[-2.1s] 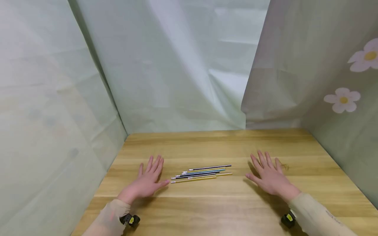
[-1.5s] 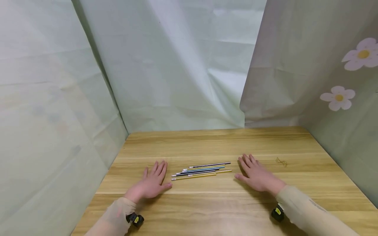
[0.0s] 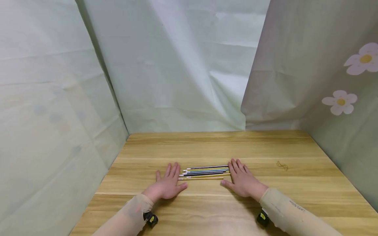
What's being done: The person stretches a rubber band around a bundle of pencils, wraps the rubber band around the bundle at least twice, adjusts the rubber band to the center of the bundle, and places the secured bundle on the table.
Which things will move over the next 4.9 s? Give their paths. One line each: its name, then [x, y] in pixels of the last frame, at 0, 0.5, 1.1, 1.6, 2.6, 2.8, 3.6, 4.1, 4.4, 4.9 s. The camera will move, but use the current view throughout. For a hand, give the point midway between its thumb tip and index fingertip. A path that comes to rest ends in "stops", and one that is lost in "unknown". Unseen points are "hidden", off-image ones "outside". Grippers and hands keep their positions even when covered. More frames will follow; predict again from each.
left hand: [177, 174] [177, 175] [181, 175] [183, 175] [190, 172] [193, 174] [195, 178] stops
right hand: [219, 172] [219, 172] [218, 173] [217, 173] [211, 173] [208, 174] stops

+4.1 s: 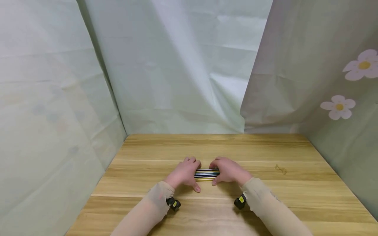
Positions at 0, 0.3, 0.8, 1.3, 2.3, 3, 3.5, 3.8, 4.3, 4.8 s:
bundle of pencils: [206, 174] [207, 174] [206, 175] [207, 174] [207, 176] [207, 177] [207, 176] [206, 173] [207, 164] [208, 162]
left hand: [194, 180] [194, 180] [195, 178] [195, 178] [194, 180] [194, 181] [194, 182] [194, 177] [196, 168] [197, 164]
right hand: [205, 178] [205, 178] [206, 178] [206, 178] [207, 180] [207, 181] [208, 182] [207, 178] [207, 166] [207, 164]

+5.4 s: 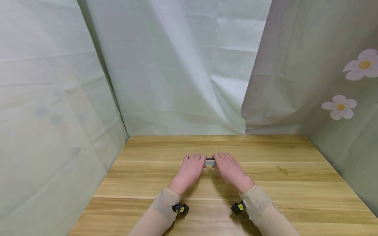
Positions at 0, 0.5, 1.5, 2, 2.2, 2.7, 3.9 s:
right hand: [207, 163] [214, 159] stops

